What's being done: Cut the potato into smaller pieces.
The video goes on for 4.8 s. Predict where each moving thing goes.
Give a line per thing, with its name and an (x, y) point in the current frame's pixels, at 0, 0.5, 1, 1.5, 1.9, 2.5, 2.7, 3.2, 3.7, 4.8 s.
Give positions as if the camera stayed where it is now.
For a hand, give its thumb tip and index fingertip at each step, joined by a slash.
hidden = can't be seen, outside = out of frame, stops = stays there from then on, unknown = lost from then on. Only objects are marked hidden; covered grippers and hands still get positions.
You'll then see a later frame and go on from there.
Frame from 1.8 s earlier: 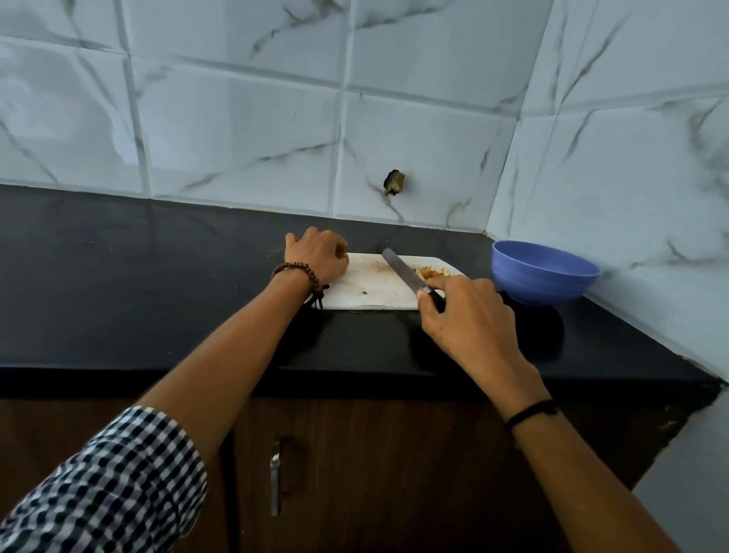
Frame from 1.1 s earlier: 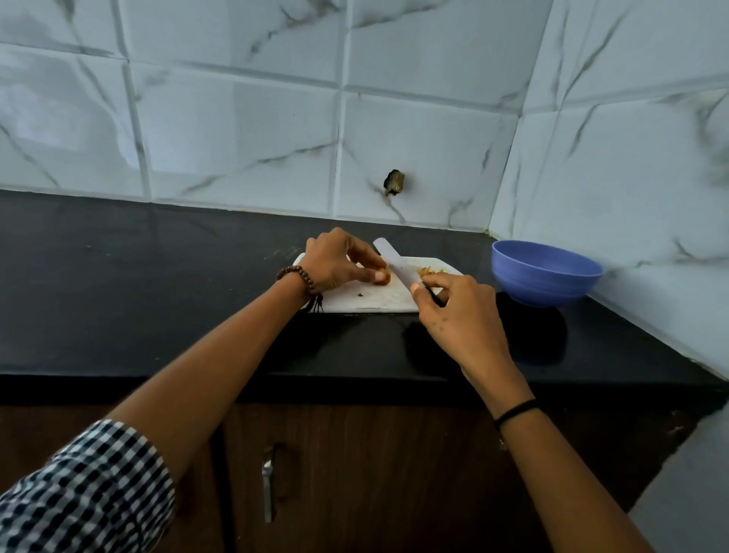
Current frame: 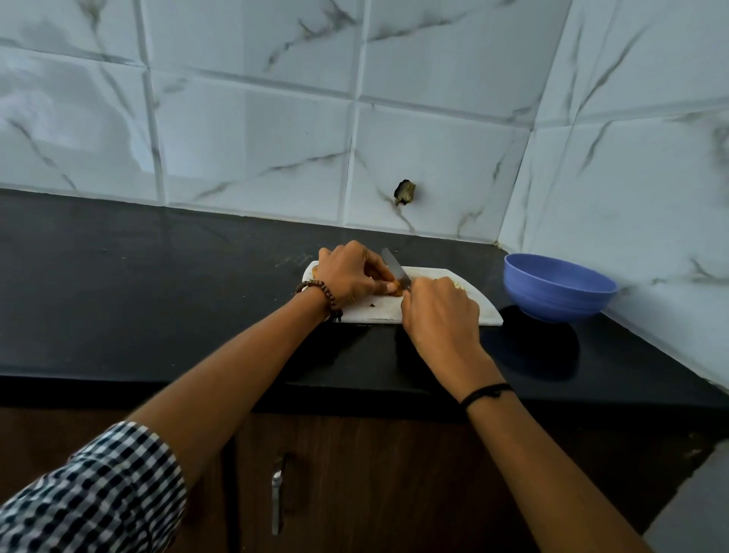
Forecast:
kitchen knife with black handle: (400, 273) (411, 298) (418, 288) (429, 284) (432, 285) (425, 286) (418, 287) (413, 280) (406, 280) (419, 289)
left hand: (400, 284)/(390, 278) (396, 273)/(391, 268) (370, 253)/(369, 254) (387, 250)/(385, 251) (409, 279)/(402, 274) (406, 282)/(395, 279) (402, 279)/(394, 277) (400, 276)/(390, 277) (397, 277)/(389, 280) (382, 268)/(390, 268)
right hand: (411, 288)/(416, 289) (413, 310)/(420, 306) (434, 299)/(433, 296) (442, 290)/(439, 290) (445, 293)/(443, 291) (433, 295)/(441, 289) (426, 297)/(431, 293) (420, 288)/(426, 278) (414, 294)/(420, 296) (434, 295)/(433, 289)

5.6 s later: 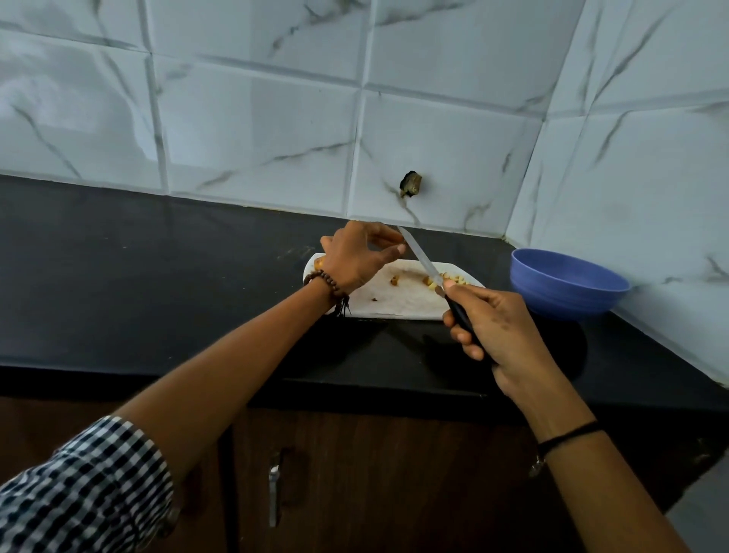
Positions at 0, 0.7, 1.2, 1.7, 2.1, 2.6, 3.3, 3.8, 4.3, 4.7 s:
kitchen knife with black handle: (428, 266) (439, 277) (434, 290) (434, 304) (454, 294) (439, 289) (428, 284) (410, 280) (403, 285) (432, 290)
small potato wedge: (394, 280) (410, 284) (415, 283) (411, 281) (411, 286) (411, 286) hidden hidden hidden hidden
left hand: (407, 241)/(401, 236) (410, 277)/(408, 265) (417, 275)/(413, 270) (413, 275)/(408, 272) (401, 272)/(406, 259) (384, 266)/(391, 264) (392, 265)/(391, 266) (388, 264)/(389, 268) (391, 263)/(386, 269) (387, 267)/(388, 274)
right hand: (446, 283)/(434, 292) (454, 289)/(454, 281) (440, 295)/(442, 304) (437, 317)/(451, 316) (462, 303)/(471, 294) (448, 298)/(456, 291) (437, 294)/(445, 279) (418, 286)/(428, 286) (412, 297)/(417, 291) (444, 295)/(455, 285)

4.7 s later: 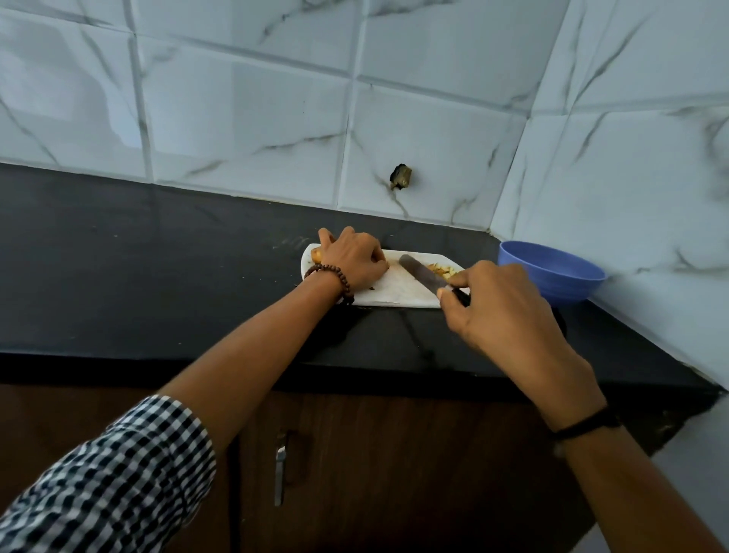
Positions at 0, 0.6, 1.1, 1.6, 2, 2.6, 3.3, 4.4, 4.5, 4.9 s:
kitchen knife with black handle: (429, 278) (408, 280) (433, 287) (441, 276) (419, 269) (408, 264) (449, 288) (400, 263) (396, 260) (411, 281)
left hand: (383, 257)/(383, 264) (354, 239)/(368, 240) (352, 246)/(352, 246) (387, 257)/(385, 251) (397, 257)/(391, 256) (391, 255)/(388, 256) (392, 258)/(387, 258) (387, 258)/(382, 257) (386, 258)/(382, 257) (380, 256)/(380, 255)
right hand: (441, 282)/(450, 273) (418, 285)/(428, 279) (444, 297)/(445, 299) (457, 284)/(452, 286) (427, 279)/(428, 283) (414, 272)/(428, 285) (458, 296)/(464, 294) (410, 272)/(417, 283) (405, 272)/(412, 285) (419, 290)/(429, 291)

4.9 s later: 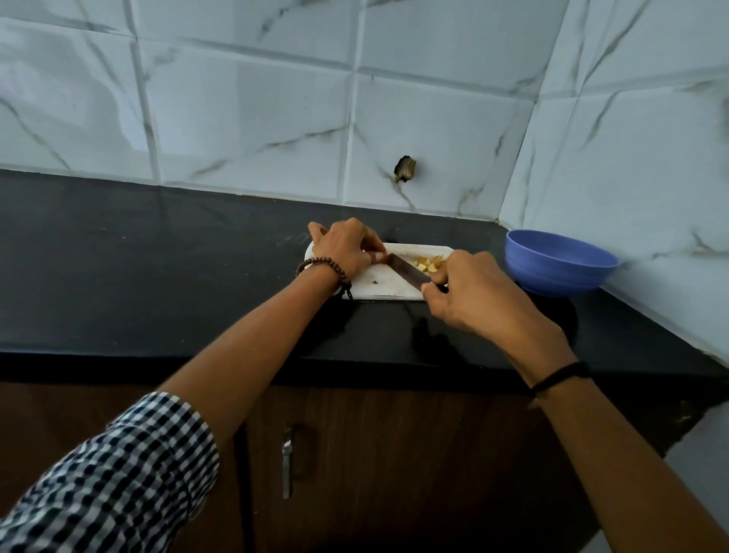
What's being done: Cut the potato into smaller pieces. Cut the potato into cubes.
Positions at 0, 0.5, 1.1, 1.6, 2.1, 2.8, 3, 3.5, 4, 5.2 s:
kitchen knife with black handle: (413, 274) (416, 259) (433, 272) (439, 274) (428, 263) (421, 254) (423, 261) (410, 253) (404, 248) (404, 274)
small round brown potato: hidden hidden hidden (336, 248) (385, 257) (381, 252) (388, 259) (389, 259) (387, 256) (386, 253)
left hand: (383, 249)/(383, 249) (360, 229)/(368, 230) (335, 222)/(325, 243) (338, 246)/(321, 256) (390, 277)/(389, 243) (384, 248)/(381, 252) (380, 263)/(377, 252) (386, 258)/(384, 248) (393, 262)/(391, 250) (385, 255)/(374, 249)
right hand: (421, 283)/(432, 283) (427, 269)/(430, 278) (443, 281)/(455, 278) (451, 283)/(460, 281) (441, 274)/(445, 268) (440, 265)/(437, 268) (436, 272)/(437, 273) (423, 263)/(423, 258) (413, 259)/(415, 268) (416, 285)/(427, 286)

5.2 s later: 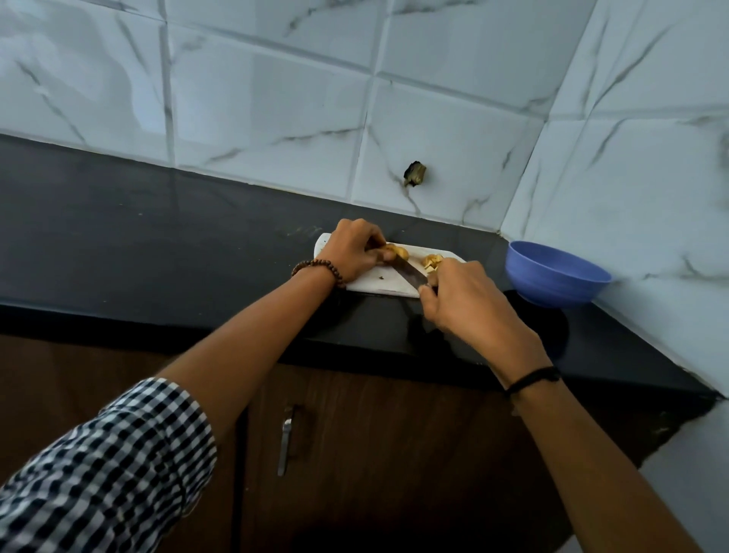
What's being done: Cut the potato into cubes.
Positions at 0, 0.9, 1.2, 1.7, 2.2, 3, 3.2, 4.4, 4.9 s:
kitchen knife with black handle: (411, 274) (426, 249) (426, 249) (430, 247) (442, 245) (436, 248) (435, 249) (401, 259) (425, 279)
small round brown potato: (394, 252) (419, 264) (419, 264) (419, 264) (420, 255) (395, 260) stops
left hand: (393, 254)/(383, 248) (341, 230)/(341, 229) (353, 238)/(345, 231) (366, 231)/(369, 218) (429, 271)/(427, 249) (396, 265)/(404, 248) (392, 246)/(398, 243) (395, 267)/(394, 259) (394, 265)/(394, 255)
right hand: (422, 284)/(432, 286) (439, 264)/(439, 252) (441, 265)/(442, 253) (443, 262)/(439, 254) (453, 262)/(448, 252) (446, 263)/(447, 252) (447, 266)/(447, 254) (415, 271)/(415, 271) (442, 287)/(448, 289)

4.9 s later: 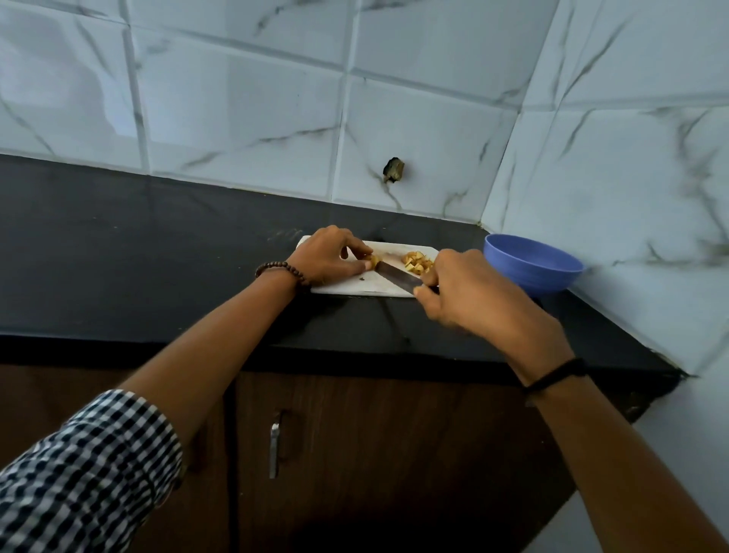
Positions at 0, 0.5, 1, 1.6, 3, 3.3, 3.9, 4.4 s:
kitchen knife with black handle: (402, 278) (420, 253) (409, 254) (411, 255) (390, 256) (384, 257) (402, 280) (415, 257)
small round brown potato: (372, 260) (378, 263) (378, 263) (379, 263) (376, 259) (373, 259) (375, 257) (387, 267)
left hand: (374, 264)/(373, 254) (366, 254)/(364, 247) (341, 236)/(318, 220) (379, 261)/(386, 251) (374, 256)/(369, 255) (375, 256)/(372, 255) (376, 252)/(377, 249) (346, 228)/(344, 227)
right hand: (419, 286)/(424, 287) (434, 263)/(431, 260) (423, 261)/(424, 253) (424, 262)/(424, 256) (398, 265)/(397, 267) (395, 264)/(403, 276) (411, 289)/(418, 293) (428, 269)/(427, 266)

